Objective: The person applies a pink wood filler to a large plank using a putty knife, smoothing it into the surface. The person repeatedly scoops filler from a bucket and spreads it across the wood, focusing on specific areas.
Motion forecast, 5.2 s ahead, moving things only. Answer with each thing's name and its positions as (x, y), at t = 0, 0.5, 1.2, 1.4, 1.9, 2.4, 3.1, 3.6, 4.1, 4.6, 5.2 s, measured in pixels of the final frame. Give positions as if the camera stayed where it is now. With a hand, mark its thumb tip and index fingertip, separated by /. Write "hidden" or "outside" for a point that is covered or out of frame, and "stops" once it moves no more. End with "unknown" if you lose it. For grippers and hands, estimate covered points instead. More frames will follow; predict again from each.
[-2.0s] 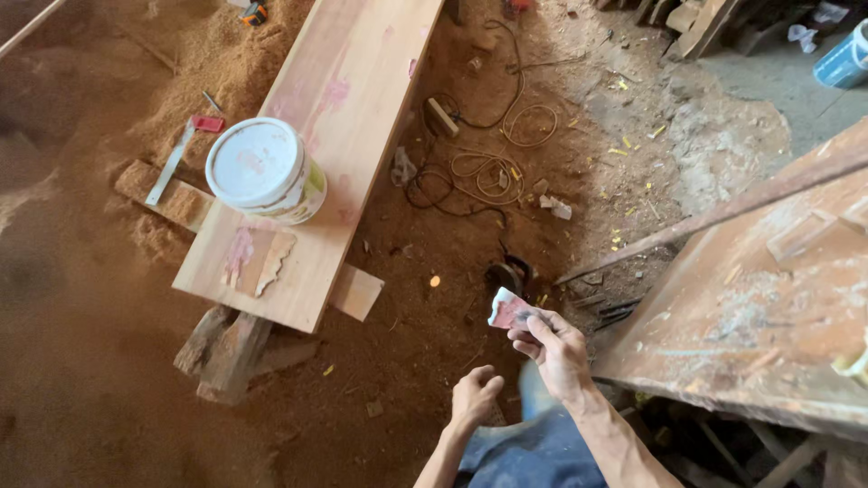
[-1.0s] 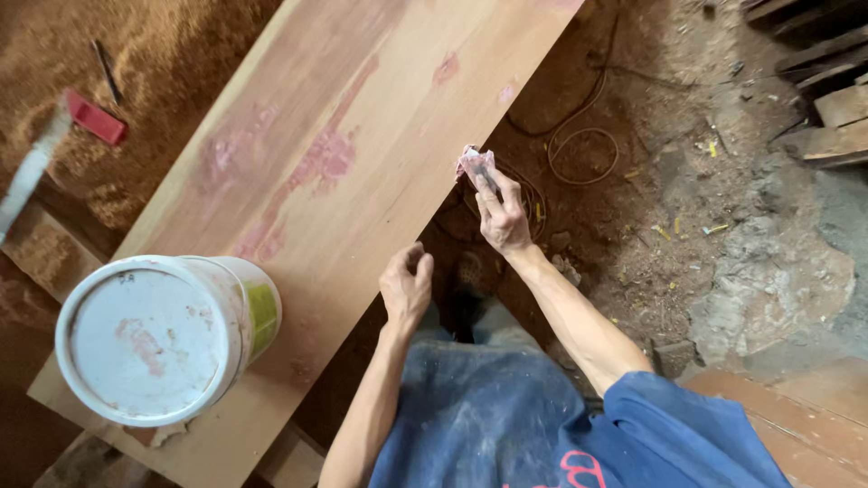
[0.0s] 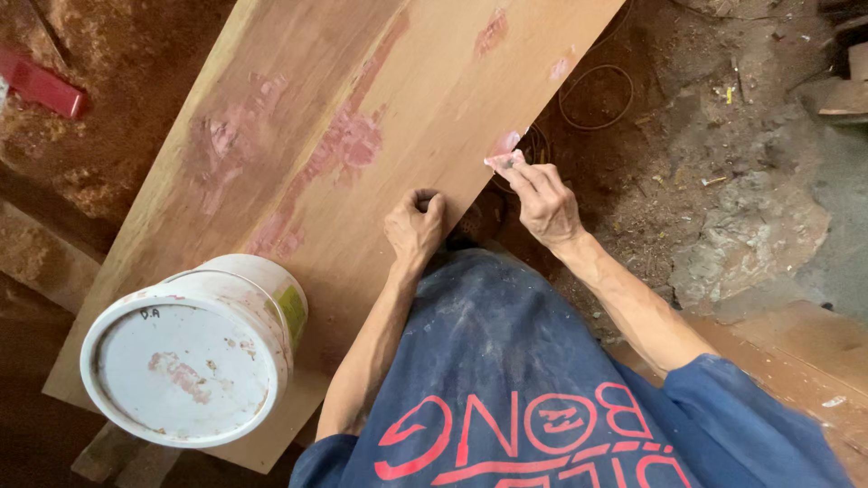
small putty scraper coated in pink filler: (505, 163) (528, 147) (523, 155) (614, 72) outside outside outside outside outside outside outside
left hand: (436, 197)/(432, 195) (436, 195)/(431, 195) (438, 191)/(435, 194) (454, 168)/(448, 166) (496, 109)/(485, 111) (481, 113)/(472, 114) (483, 66)/(476, 69) (487, 67)/(481, 67) (486, 71)/(479, 70) (488, 69)/(484, 72) (492, 66)/(487, 68)
right hand: (523, 180)/(507, 163) (532, 168)/(526, 150) (542, 156)/(533, 149) (631, 77)/(622, 66) outside outside outside outside outside outside outside

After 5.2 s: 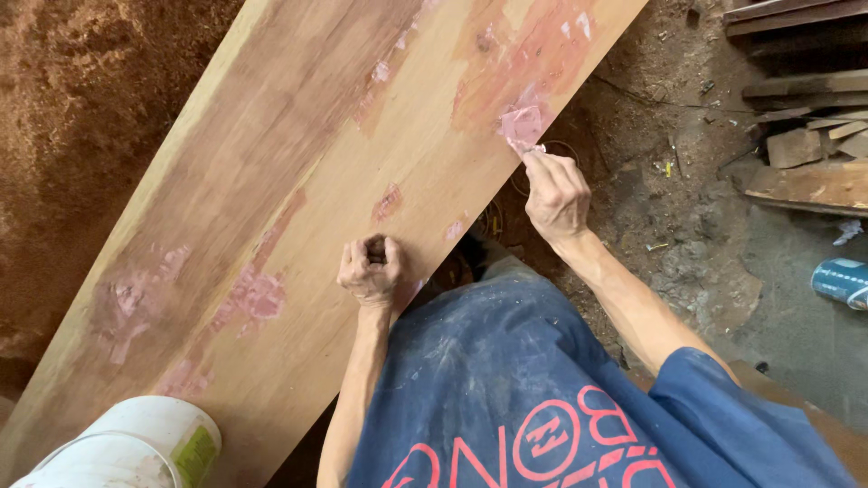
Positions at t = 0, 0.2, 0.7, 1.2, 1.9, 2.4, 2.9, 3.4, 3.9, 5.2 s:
small putty scraper coated in pink filler: (529, 150) (540, 100) (521, 127) (543, 114) (526, 127) (521, 112) (417, 203) (383, 226) (449, 222) (534, 136)
left hand: (384, 237)/(380, 239) (385, 238)/(379, 241) (384, 236)/(379, 239) (383, 238)/(379, 242) (383, 237)/(379, 239) (383, 238)/(380, 242) (375, 246)/(369, 243) (356, 281)/(349, 278) (361, 282)/(354, 279) (366, 265)/(360, 262)
right hand: (535, 161)/(531, 146) (542, 124)/(544, 107) (527, 151)/(520, 133) (544, 131)/(547, 115) (538, 164)/(525, 147) (521, 140)/(518, 122) (447, 216)/(425, 203) (411, 233)/(377, 228) (462, 233)/(439, 225) (542, 161)/(539, 146)

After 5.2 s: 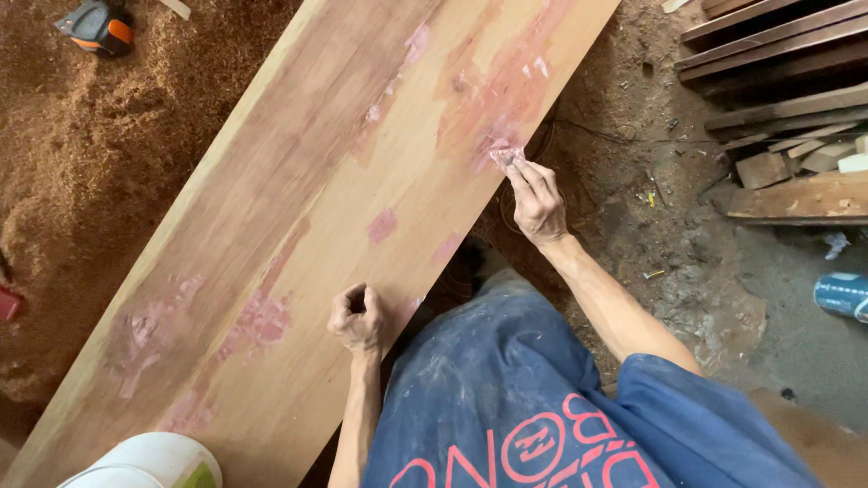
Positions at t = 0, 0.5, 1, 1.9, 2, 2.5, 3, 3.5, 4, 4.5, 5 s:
small putty scraper coated in pink filler: (507, 157) (511, 166) (477, 170) (512, 74) (513, 83) (526, 49) (562, 11) (528, 31) (603, 8) outside outside
left hand: (366, 290)/(360, 288) (409, 248)/(404, 247) (414, 252)/(408, 251) (450, 189)/(448, 192) (450, 189)/(447, 191) (449, 184)/(446, 189) (446, 190)/(444, 196) (441, 196)/(437, 201) (521, 123)/(491, 103) outside outside
right hand: (518, 179)/(512, 165) (522, 182)/(513, 165) (489, 188)/(482, 173) (545, 83)/(519, 78) (542, 88)/(515, 83) (558, 58)/(532, 52) (587, 21)/(564, 14) (538, 56)/(529, 27) (620, 1)/(608, 3) outside outside

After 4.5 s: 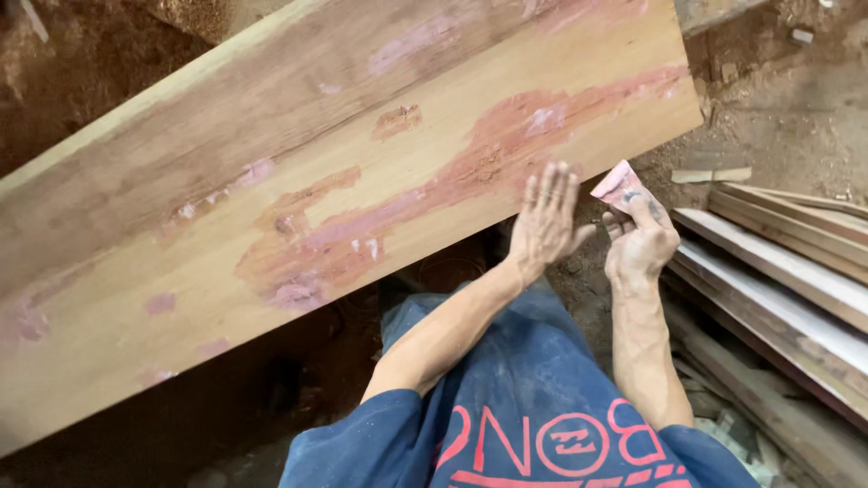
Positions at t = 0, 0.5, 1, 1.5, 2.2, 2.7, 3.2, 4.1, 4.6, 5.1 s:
small putty scraper coated in pink filler: (621, 188) (542, 145) (554, 141) (596, 120) (662, 86) (581, 109) (528, 149) (452, 192) (436, 220) (540, 130)
left hand: (590, 225)/(567, 170) (492, 226)/(491, 219) (483, 219)/(481, 214) (481, 215)/(476, 209) (481, 217)/(475, 211) (482, 216)/(476, 210) (464, 227)/(462, 220) (438, 265)/(428, 268) stops
right hand: (641, 192)/(637, 184) (562, 163)/(542, 149) (565, 159)/(547, 149) (612, 134)/(598, 123) (671, 112)/(660, 93) (590, 121)/(586, 113) (534, 164)/(524, 154) (467, 210)/(445, 200) (451, 224)/(428, 211) (546, 145)/(544, 133)

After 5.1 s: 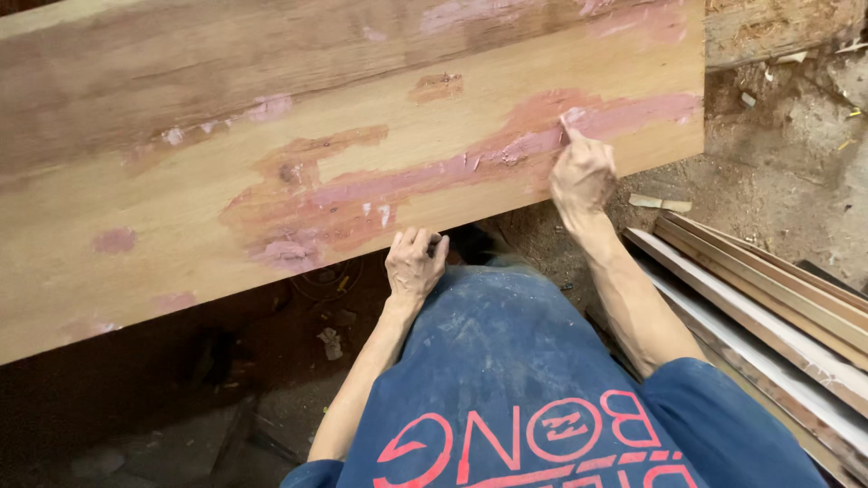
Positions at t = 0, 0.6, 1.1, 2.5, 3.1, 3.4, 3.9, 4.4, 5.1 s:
small putty scraper coated in pink filler: (567, 127) (498, 150) (571, 123) (626, 40) (700, 121) (675, 111) (586, 124) (419, 176) (309, 201)
left hand: (444, 241)/(435, 243) (445, 241)/(435, 244) (449, 236)/(437, 242) (530, 178)/(519, 179) (537, 178)/(526, 180) (536, 188)/(528, 189) (468, 211)/(466, 236) (319, 258)/(342, 270) (202, 283)/(218, 297)
right hand: (570, 143)/(569, 131) (513, 166)/(501, 143) (568, 125)/(570, 119) (624, 61)/(624, 48) (705, 143)/(699, 118) (684, 122)/(680, 97) (591, 137)/(585, 122) (433, 181)/(426, 169) (324, 216)/(307, 198)

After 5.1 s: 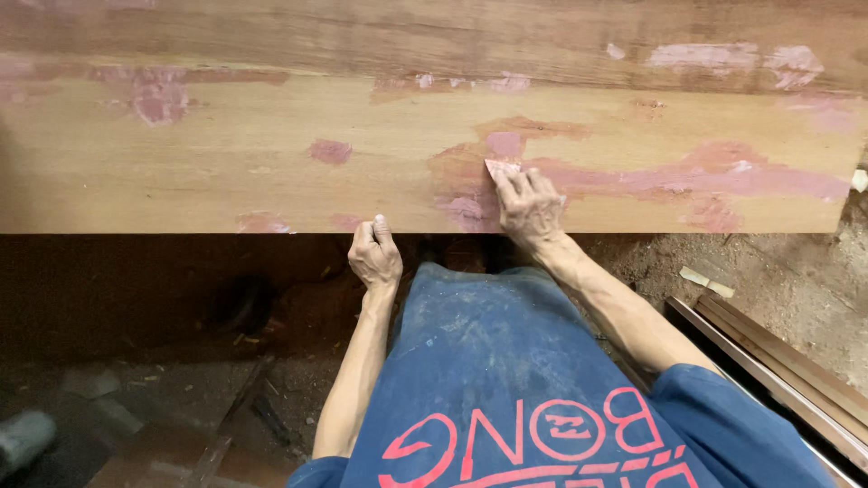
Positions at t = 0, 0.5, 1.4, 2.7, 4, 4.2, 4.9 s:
small putty scraper coated in pink filler: (502, 171) (486, 162) (490, 183) (507, 204) (657, 189) (620, 206) (574, 192)
left hand: (378, 216)/(379, 234) (380, 215)/(381, 229) (380, 214)/(380, 230) (421, 217)/(418, 231) (457, 216)/(453, 231) (476, 215)/(472, 224) (434, 220)/(433, 238)
right hand: (509, 188)/(501, 168) (491, 188)/(477, 161) (498, 202)/(483, 177) (516, 213)/(498, 192) (652, 202)/(655, 187) (632, 215)/(628, 209) (579, 210)/(577, 195)

